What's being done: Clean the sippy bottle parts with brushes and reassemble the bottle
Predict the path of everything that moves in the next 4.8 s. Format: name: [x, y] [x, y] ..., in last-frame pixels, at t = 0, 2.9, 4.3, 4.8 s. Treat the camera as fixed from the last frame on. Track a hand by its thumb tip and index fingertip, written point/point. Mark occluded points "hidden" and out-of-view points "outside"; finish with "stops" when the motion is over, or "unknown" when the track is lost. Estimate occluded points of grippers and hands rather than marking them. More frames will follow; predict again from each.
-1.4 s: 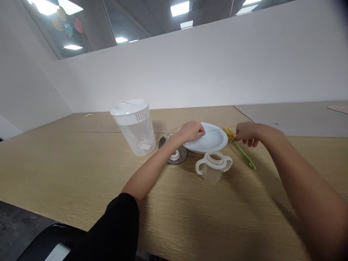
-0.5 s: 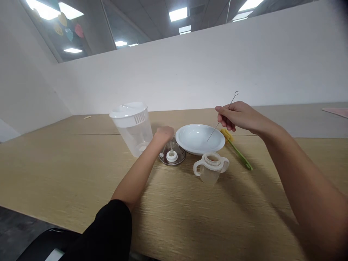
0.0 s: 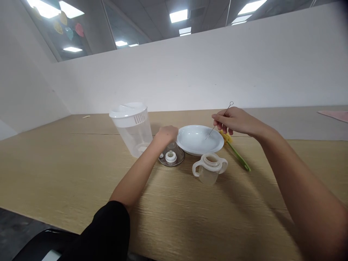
thin wire straw brush: [220, 120] [202, 139] stops
yellow sponge brush with green handle: [234, 150] [226, 116] hidden [238, 141]
clear sippy bottle with two handles: [209, 168] [188, 112] [188, 120] [220, 172]
left hand: [174, 139]/[174, 138] [200, 121]/[196, 101] [192, 125]/[196, 104] [238, 176]/[247, 150]
right hand: [212, 119]/[217, 129] [237, 121]/[250, 130] unknown

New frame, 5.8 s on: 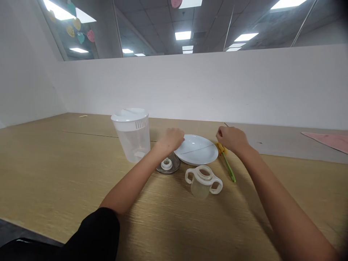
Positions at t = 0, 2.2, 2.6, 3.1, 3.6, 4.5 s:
thin wire straw brush: [199, 149] [210, 121] [209, 122] stops
clear nipple with weighted straw: [161, 150] [161, 150] [161, 150] [160, 147] [162, 145] [167, 144]
left hand: [184, 139]/[180, 137] [168, 148]/[166, 144] [163, 150]/[164, 142] [167, 141]/[164, 135] [168, 141]/[169, 133] [172, 139]/[177, 121]
right hand: [220, 134]/[220, 137] [210, 125]/[204, 124] stops

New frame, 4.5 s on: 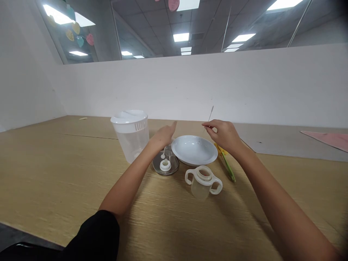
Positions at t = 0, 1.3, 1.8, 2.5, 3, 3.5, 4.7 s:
thin wire straw brush: [207, 125] [241, 117] [232, 115] [240, 112] [232, 107] [228, 105] [227, 107]
clear nipple with weighted straw: [166, 146] [197, 136] [203, 137] [205, 136] [205, 136] [205, 136] [203, 134]
left hand: [171, 140]/[176, 122] [204, 138]/[188, 122] [206, 142]/[195, 123] [207, 142]/[198, 122] [208, 142]/[201, 121] [208, 142]/[202, 121] [205, 138]/[197, 119]
right hand: [208, 127]/[202, 126] [230, 118]/[221, 132] [227, 114]/[220, 127] [232, 111]/[223, 127] [217, 112]/[210, 127] [209, 117]/[210, 128] [207, 119]/[206, 132]

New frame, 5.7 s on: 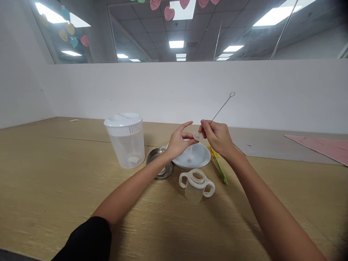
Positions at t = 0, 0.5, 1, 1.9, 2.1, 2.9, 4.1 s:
thin wire straw brush: [216, 116] [213, 119] [217, 121] [210, 126] [212, 126] [227, 122] [277, 115]
clear nipple with weighted straw: [197, 137] [200, 138] [201, 136] [201, 131] [204, 130] [214, 131] [194, 155]
left hand: [199, 142]/[193, 122] [202, 143]/[196, 123] [202, 139]/[204, 140] [202, 135]/[206, 136] [201, 133]/[205, 132] [208, 137]/[210, 136] [189, 155]/[192, 156]
right hand: [201, 121]/[199, 134] [206, 121]/[203, 136] [213, 117]/[207, 130] [212, 122]/[206, 133] [212, 122]/[206, 134] [246, 107]/[229, 121] outside/[302, 104]

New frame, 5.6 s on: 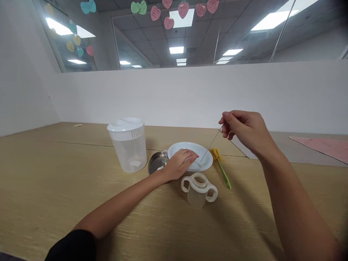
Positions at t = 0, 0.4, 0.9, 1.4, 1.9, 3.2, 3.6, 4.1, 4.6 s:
thin wire straw brush: [216, 136] [217, 141] [210, 147] [201, 147] [205, 144] hidden hidden hidden hidden
clear nipple with weighted straw: [190, 160] [190, 155] [190, 150] [187, 138] [197, 149] [201, 149] [203, 150] [204, 151] [203, 173]
left hand: [195, 158]/[200, 160] [200, 166]/[203, 166] [182, 154]/[193, 147] [187, 141]/[192, 124] [197, 152]/[207, 132] [192, 195]/[199, 178] [197, 197]/[203, 182] [204, 191]/[205, 178] [190, 192]/[194, 168]
right hand: [223, 114]/[221, 126] [220, 122]/[218, 132] [212, 133]/[213, 140] [208, 138]/[209, 141] [205, 141]/[209, 146] [196, 150]/[196, 146] [198, 152]/[196, 147] [200, 153]/[197, 147] [201, 179]/[198, 168]

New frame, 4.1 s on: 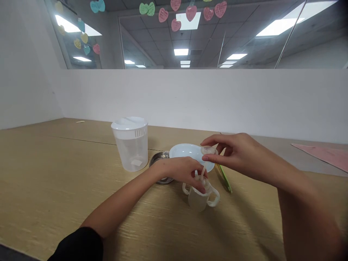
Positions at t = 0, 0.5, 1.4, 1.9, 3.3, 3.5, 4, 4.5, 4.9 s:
clear nipple with weighted straw: [208, 153] [206, 176] [203, 176] stops
white screw collar ring: [163, 178] [163, 178] [163, 178] [163, 178] [162, 174] [162, 171] [199, 150] [215, 149] [219, 148]
left hand: [207, 193]/[208, 181] [193, 194]/[197, 170] [169, 157]/[169, 151] [166, 158]/[165, 160] [163, 173]/[163, 171] [161, 169]/[163, 168] [194, 147]/[196, 147] [205, 143]/[211, 145] [208, 152]/[211, 153]
right hand: [206, 155]/[202, 150] [204, 181]/[201, 170] [200, 172]/[204, 169] [201, 170]/[202, 166] [200, 166]/[200, 162] [200, 166]/[201, 162] [194, 158]/[192, 146] [203, 152]/[197, 150] [206, 153]/[189, 141]

